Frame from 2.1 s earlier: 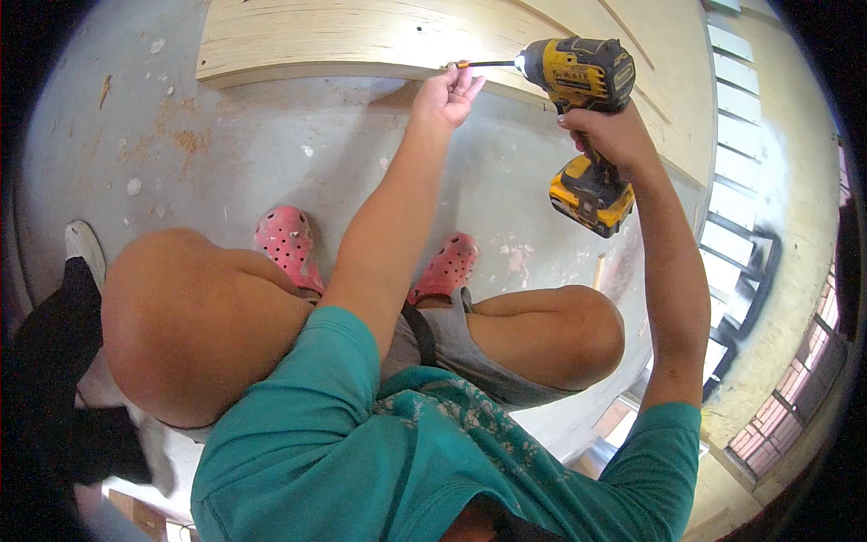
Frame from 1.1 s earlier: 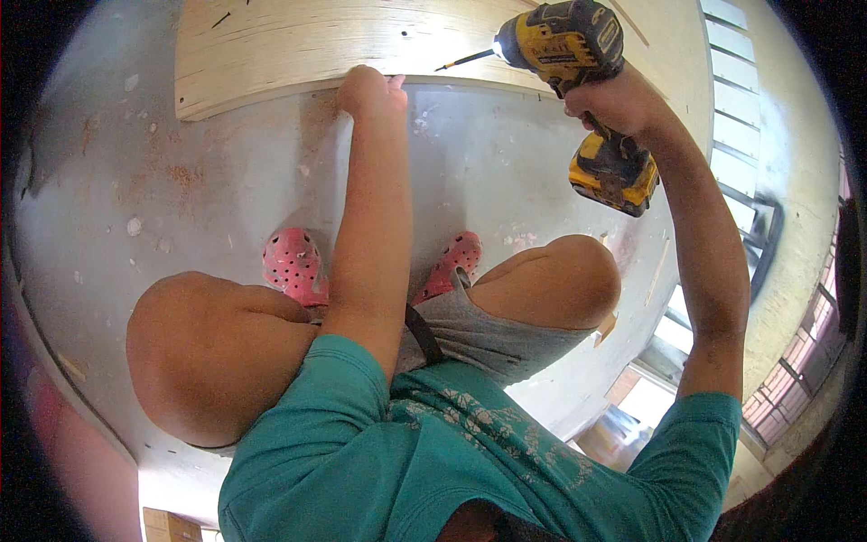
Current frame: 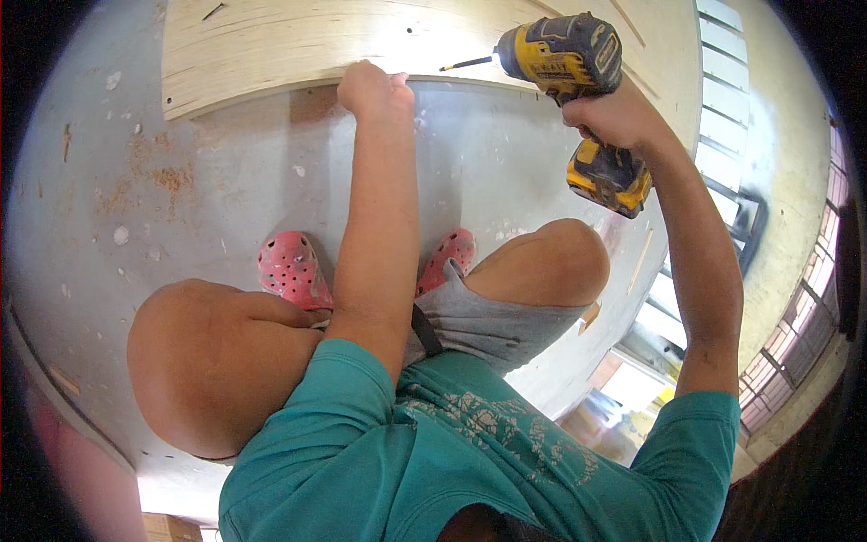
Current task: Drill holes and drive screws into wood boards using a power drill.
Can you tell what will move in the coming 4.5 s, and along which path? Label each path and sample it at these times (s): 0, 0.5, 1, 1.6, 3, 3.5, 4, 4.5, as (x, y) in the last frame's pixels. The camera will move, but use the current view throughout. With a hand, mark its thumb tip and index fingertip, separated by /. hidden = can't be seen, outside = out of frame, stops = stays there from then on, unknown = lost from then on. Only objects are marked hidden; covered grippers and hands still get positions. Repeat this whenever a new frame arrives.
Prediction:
yellow and black cordless drill: (574, 81) (568, 81) (561, 72) (562, 71) (603, 131) (611, 126) hidden hidden
left hand: (368, 60)/(364, 55) (363, 66)/(368, 70) (361, 67)/(364, 75) (356, 69)/(357, 70) (185, 102)/(171, 110) (417, 69)/(426, 52) (437, 58)/(439, 54) (435, 51)/(436, 49)
right hand: (570, 113)/(569, 108) (562, 108)/(561, 97) (565, 110)/(557, 88) (548, 85)/(555, 76) (564, 97)/(562, 90) (576, 96)/(576, 98) unknown

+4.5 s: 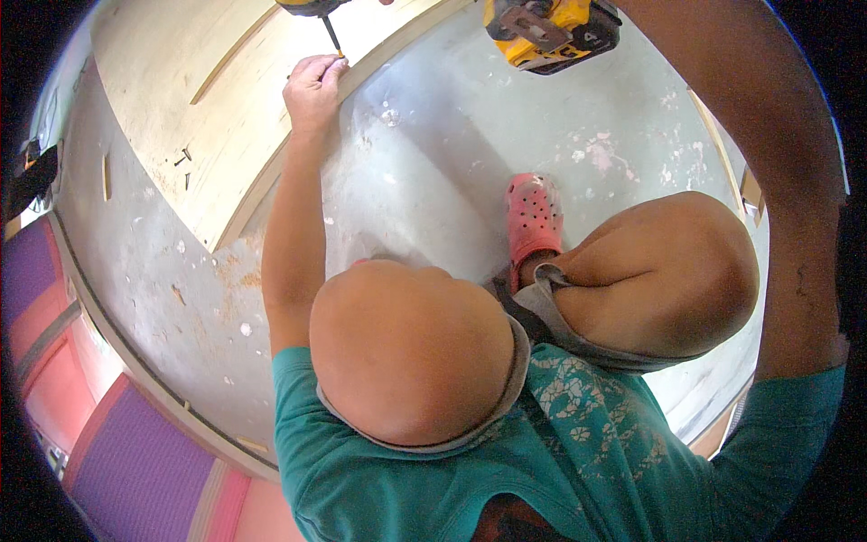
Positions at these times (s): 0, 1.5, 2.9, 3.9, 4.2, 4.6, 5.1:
yellow and black cordless drill: hidden hidden (337, 26) (536, 96) (530, 96) (529, 101) (525, 102)
left hand: (335, 66)/(336, 63) (331, 93)/(327, 75) (343, 120)/(328, 98) (425, 14)/(432, 14) (424, 15)/(432, 16) (429, 14)/(436, 14) (434, 13)/(441, 13)

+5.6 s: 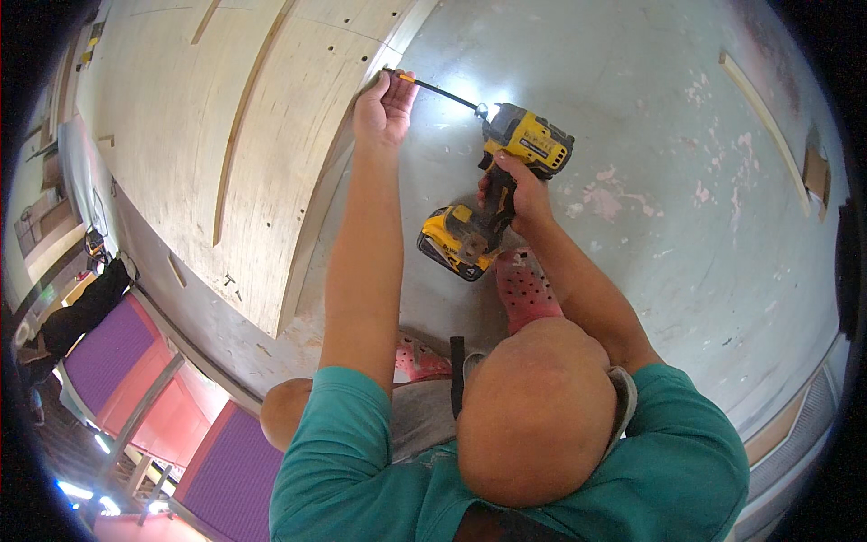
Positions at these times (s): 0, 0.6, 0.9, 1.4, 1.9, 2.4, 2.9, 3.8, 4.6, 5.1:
yellow and black cordless drill: (507, 165) (505, 163) (510, 162) (540, 195) (336, 295) (418, 363) (427, 354) (411, 351) stops
black screw: (389, 70) (389, 68) (395, 71) (371, 90) (328, 249) (313, 355) (318, 302) (306, 299) (308, 296) (310, 291)
left hand: (381, 74)/(389, 71) (382, 74)/(389, 70) (387, 67)/(397, 65) (379, 88)/(391, 83) (165, 339)/(175, 328) (314, 357)/(320, 344) (323, 310)/(330, 300) (311, 306)/(316, 292) (317, 302)/(318, 291) (312, 298)/(318, 284)
right hand: (499, 155)/(492, 163) (492, 168)/(476, 158) (497, 174)/(482, 164) (522, 190)/(503, 179) (330, 335)/(289, 290) (431, 374)/(398, 350) (439, 360)/(405, 339) (421, 350)/(383, 338) (425, 349)/(390, 335) (424, 350)/(394, 335)

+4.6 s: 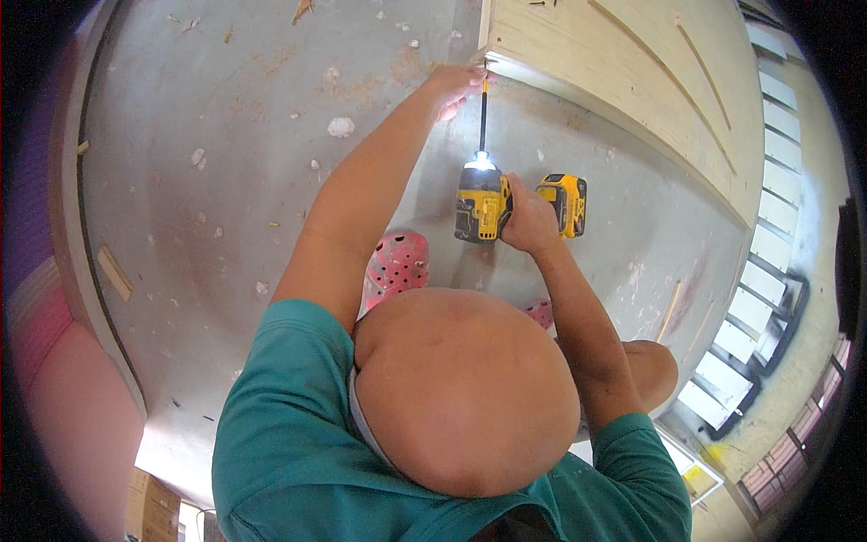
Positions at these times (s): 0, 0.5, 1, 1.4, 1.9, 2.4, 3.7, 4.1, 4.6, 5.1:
left hand: (487, 78)/(497, 79) (487, 71)/(495, 76) (488, 72)/(496, 79) (487, 72)/(493, 80) (490, 74)/(497, 81) (501, 189)/(498, 185) (481, 73)/(489, 82) (482, 74)/(489, 84) (502, 192)/(475, 152) (503, 218)/(474, 159)

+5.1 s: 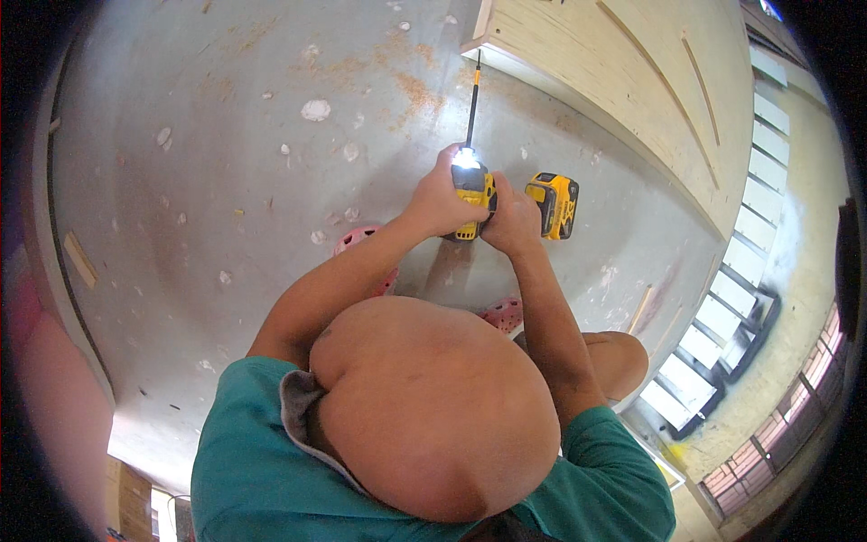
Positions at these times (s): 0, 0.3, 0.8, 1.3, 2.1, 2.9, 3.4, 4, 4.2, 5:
yellow and black cordless drill: (488, 201) (489, 202) (491, 199) (492, 196) (490, 194) (492, 194) (522, 236) (496, 222) (493, 219) (486, 217)
left hand: (486, 215)/(460, 149) (486, 213)/(461, 146) (486, 210)/(459, 145) (485, 207)/(458, 143) (484, 205)/(455, 142) (483, 188)/(457, 135) (472, 55)/(457, 47) (464, 72)/(457, 61) (419, 146)/(403, 130) (414, 223)/(387, 173)
right hand: (477, 214)/(494, 178) (478, 215)/(494, 177) (478, 214)/(497, 174) (482, 213)/(496, 174) (485, 209)/(498, 172) (482, 213)/(497, 175) (496, 246)/(509, 229) (504, 212)/(487, 196) (502, 213)/(487, 192) (498, 209)/(484, 186)

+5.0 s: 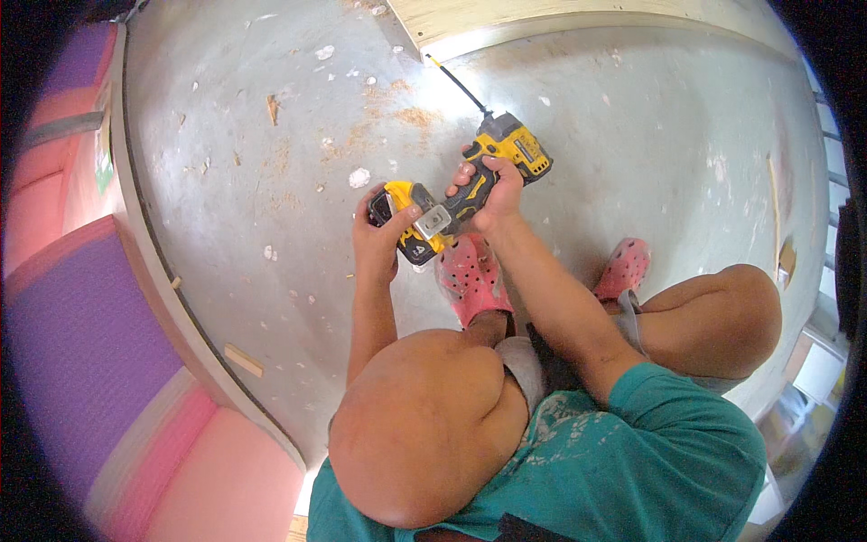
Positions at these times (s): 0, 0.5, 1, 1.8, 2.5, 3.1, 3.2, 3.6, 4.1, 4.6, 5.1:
black screw: hidden hidden hidden hidden hidden hidden hidden (429, 44) (374, 88) (359, 127) hidden
left hand: (414, 211)/(387, 188) (412, 207)/(376, 181) (414, 207)/(376, 180) (406, 219)/(368, 194) (424, 57)/(429, 60) (435, 52)/(442, 55) (435, 50)/(440, 55) (439, 45)/(440, 53) (365, 91)/(374, 85) (358, 132)/(368, 124) (331, 109)/(337, 102)
right hand: (487, 159)/(468, 149) (485, 166)/(469, 150) (491, 166)/(472, 151) (490, 160)/(463, 167) (465, 160)/(457, 149) (475, 167)/(467, 155) (476, 169)/(468, 156) (475, 179)/(466, 166) (483, 159)/(472, 155) (478, 147)/(470, 148) (468, 158)/(463, 143)

